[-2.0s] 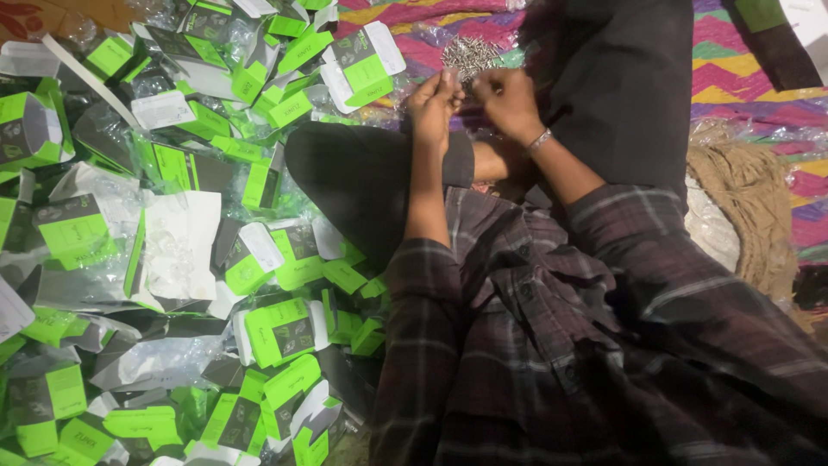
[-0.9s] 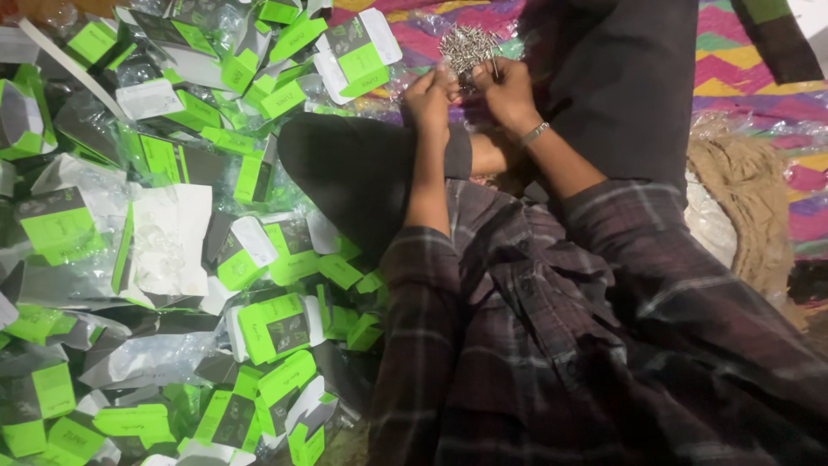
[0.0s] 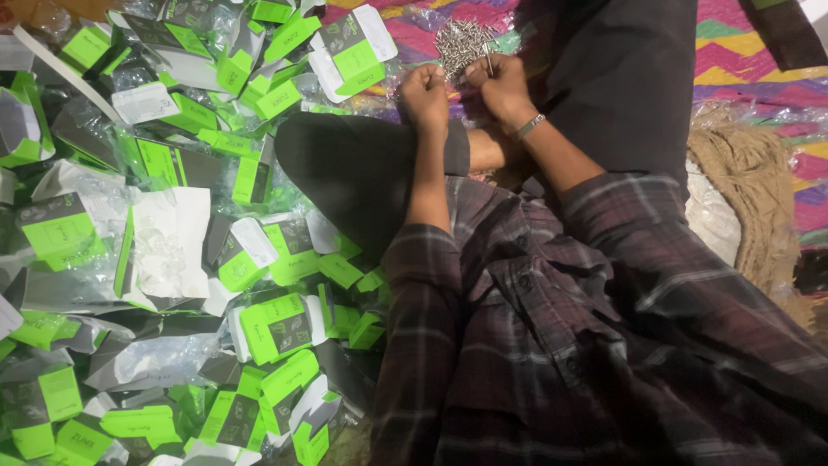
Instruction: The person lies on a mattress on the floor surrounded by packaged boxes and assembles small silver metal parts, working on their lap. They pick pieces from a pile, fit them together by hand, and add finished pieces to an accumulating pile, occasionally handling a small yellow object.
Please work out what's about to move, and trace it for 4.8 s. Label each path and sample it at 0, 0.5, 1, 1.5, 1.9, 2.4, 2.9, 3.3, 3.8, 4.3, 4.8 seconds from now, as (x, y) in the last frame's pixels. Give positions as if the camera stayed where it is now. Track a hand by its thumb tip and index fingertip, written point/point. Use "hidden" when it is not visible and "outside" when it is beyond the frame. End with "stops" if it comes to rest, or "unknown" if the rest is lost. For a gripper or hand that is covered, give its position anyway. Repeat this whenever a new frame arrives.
small yellow-handled screwdriver: (490, 67) (492, 66) (490, 67) (510, 50) (481, 66) (487, 59) (493, 52) (484, 55) (475, 75) (506, 53) (489, 50)
left hand: (440, 49)/(439, 46) (442, 82)/(441, 77) (451, 68)/(447, 66) (460, 64)/(450, 49) (449, 55)/(442, 54) (448, 51)/(443, 52) (471, 46)/(477, 50) (456, 43)/(459, 37) (459, 47)/(463, 43) (475, 58)/(478, 48) (470, 46)/(477, 50)
right hand: (451, 49)/(450, 56) (456, 49)/(456, 58) (457, 59)/(452, 52) (476, 7)/(473, 23) (440, 86)/(468, 81) (452, 110)/(456, 107) (458, 36)/(460, 46) (454, 44)/(457, 58) (453, 71)/(455, 70) (479, 28)/(471, 37) (447, 27)/(454, 56)

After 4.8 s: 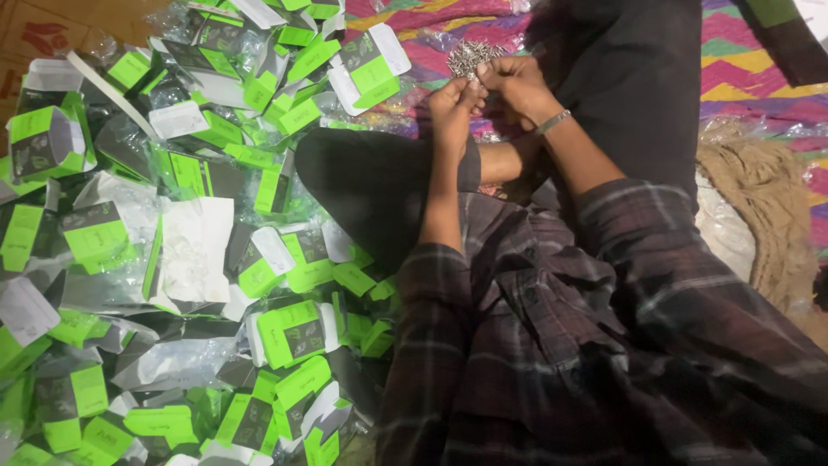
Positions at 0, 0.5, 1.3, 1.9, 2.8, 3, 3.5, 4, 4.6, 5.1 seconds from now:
left hand: (482, 66)/(488, 69) (492, 76)/(498, 80) (462, 68)/(462, 56) (460, 69)/(454, 60) (455, 66)/(451, 53) (475, 66)/(474, 52) (465, 68)/(473, 68) (465, 64)/(469, 57) (445, 69)/(450, 60) (449, 68)/(455, 59)
right hand: (459, 49)/(465, 76) (457, 44)/(463, 67) (458, 64)/(462, 53) (459, 65)/(457, 68) (467, 46)/(470, 51) (467, 48)/(473, 60) (451, 69)/(466, 80) (469, 40)/(475, 41) (469, 128)/(481, 107) (472, 124)/(488, 106)

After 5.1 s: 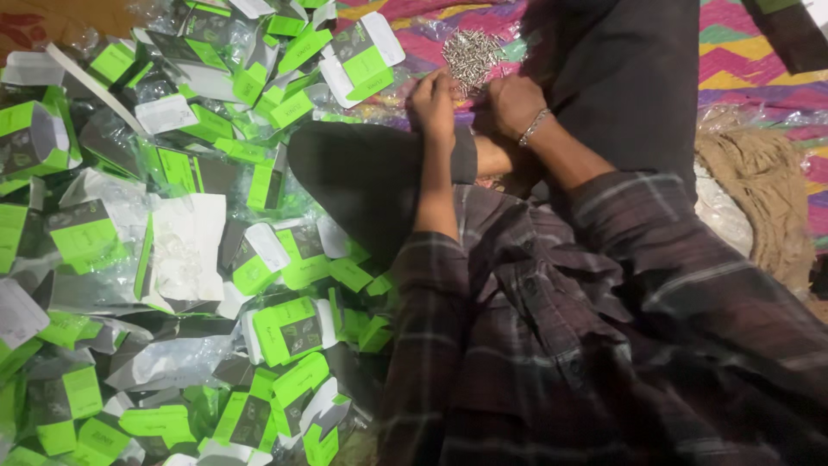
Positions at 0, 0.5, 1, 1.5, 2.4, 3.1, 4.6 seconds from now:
small yellow-handled screwdriver: hidden (491, 77) (499, 66) (495, 68) (498, 48) (475, 81) (486, 67)
left hand: (444, 57)/(450, 48) (456, 57)/(463, 53) (479, 63)/(490, 59) (462, 59)/(465, 48) (471, 56)/(475, 55) (461, 52)/(465, 51) (461, 54)/(465, 50)
right hand: (468, 115)/(483, 95) (466, 92)/(472, 85) (463, 69)/(469, 63) (458, 63)/(462, 63) (470, 49)/(474, 29) (473, 83)/(464, 76) (454, 60)/(464, 68)

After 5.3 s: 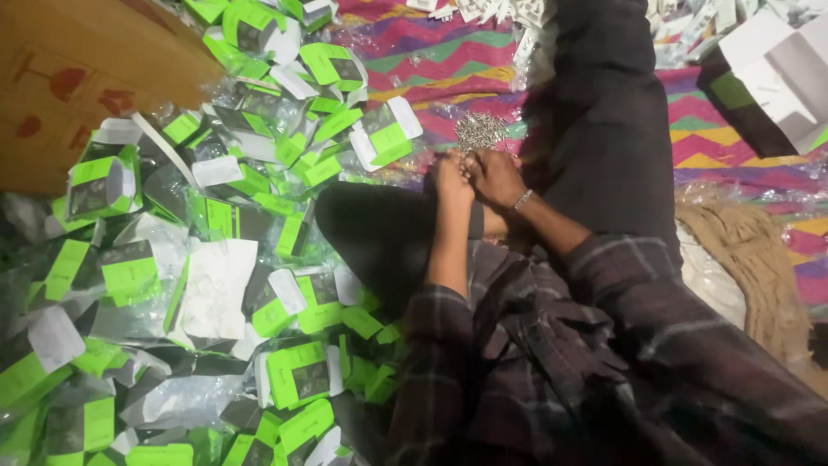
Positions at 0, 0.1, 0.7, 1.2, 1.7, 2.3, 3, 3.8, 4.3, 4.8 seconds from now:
small yellow-handled screwdriver: (476, 159) (473, 160) (502, 144) (504, 144) (500, 146) (483, 159) (469, 207) (489, 151) (496, 140) (493, 141)
small clear packet of screws: hidden hidden hidden hidden hidden hidden hidden (460, 153) (477, 146) (476, 146)
left hand: (451, 132)/(458, 140) (446, 129)/(449, 138) (466, 140)/(463, 134) (465, 144)/(464, 144) (470, 134)/(474, 138) (476, 132)/(483, 146) (426, 132)/(451, 123) (424, 130)/(447, 103) (476, 137)/(479, 133) (478, 134)/(483, 133)
right hand: (461, 157)/(469, 160) (460, 164)/(463, 164) (472, 137)/(473, 141) (477, 133)/(476, 143) (473, 139)/(474, 150) (466, 162)/(474, 155) (440, 184)/(424, 154) (461, 158)/(465, 155) (474, 137)/(479, 141) (476, 139)/(481, 142)

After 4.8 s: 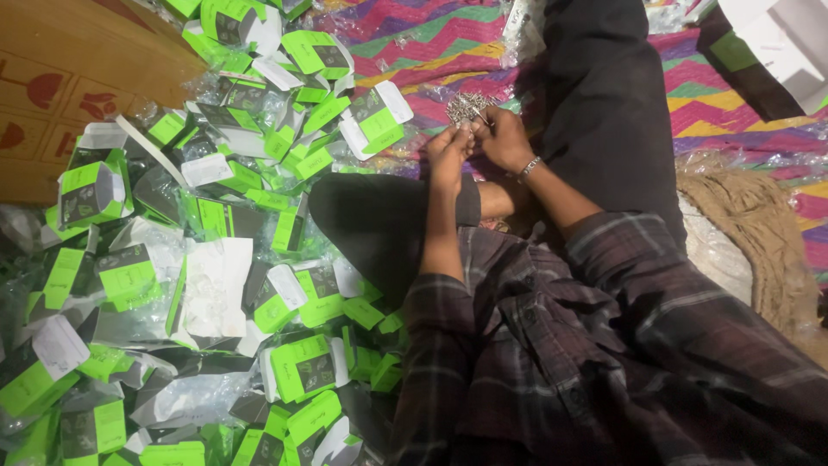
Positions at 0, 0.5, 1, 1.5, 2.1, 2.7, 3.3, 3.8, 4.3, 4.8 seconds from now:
small yellow-handled screwdriver: (485, 120) (491, 120) (489, 118) (487, 122) (470, 137) (473, 141) (487, 159) (494, 141) (501, 123) (508, 105)
small clear packet of screws: (468, 127) (465, 134) (463, 127) (461, 132) (452, 135) (462, 140) (456, 128) (476, 124) (478, 127) hidden
left hand: (470, 114)/(475, 112) (468, 120)/(473, 118) (469, 114)/(471, 112) (463, 112)/(470, 114) (454, 111)/(459, 114) (462, 125)/(461, 118) (458, 115)/(467, 115) (478, 124)/(479, 135) (493, 138)/(494, 149) (465, 122)/(468, 116)
right hand: (468, 120)/(474, 122) (462, 118)/(464, 120) (462, 114)/(463, 119) (463, 120)/(464, 122) (463, 138)/(459, 133) (459, 140)/(460, 140) (456, 110)/(443, 119) (464, 106)/(465, 126) (485, 92)/(478, 108) (484, 77)/(480, 98)

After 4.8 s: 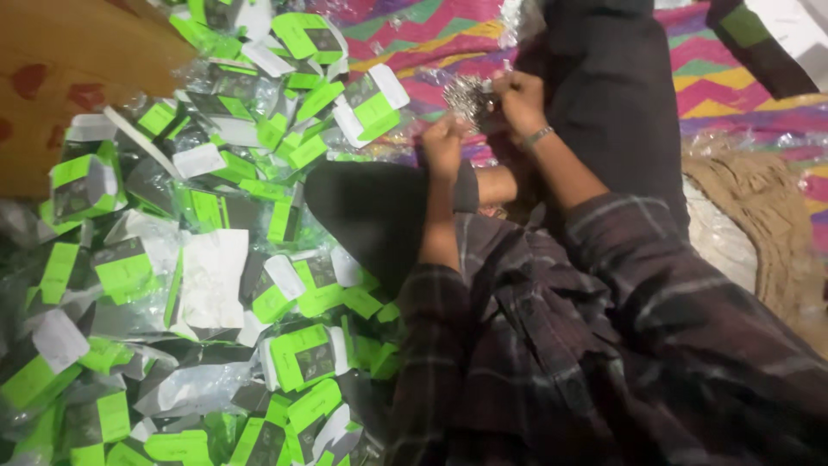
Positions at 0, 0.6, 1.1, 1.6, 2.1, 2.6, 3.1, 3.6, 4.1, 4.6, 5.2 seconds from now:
small yellow-handled screwdriver: (507, 87) (489, 105) (472, 116) (482, 108) (490, 105) (473, 120) (481, 114) (483, 109) (476, 106) (479, 101) (482, 100)
left hand: (464, 106)/(466, 99) (454, 109)/(459, 115) (460, 105)/(467, 105) (462, 103)/(465, 95) (469, 102)/(473, 98) (467, 108)/(467, 110) (468, 108)/(461, 97) (469, 104)/(465, 96) (458, 99)/(449, 79) (467, 100)/(476, 105) (469, 100)/(474, 99)
right hand: (482, 57)/(479, 79) (458, 99)/(463, 103) (454, 113)/(454, 106) (455, 96)/(458, 102) (457, 96)/(456, 101) (460, 114)/(456, 107) (450, 105)/(452, 108) (458, 100)/(465, 107) (451, 106)/(447, 111) (451, 97)/(448, 101) (451, 94)/(449, 99)

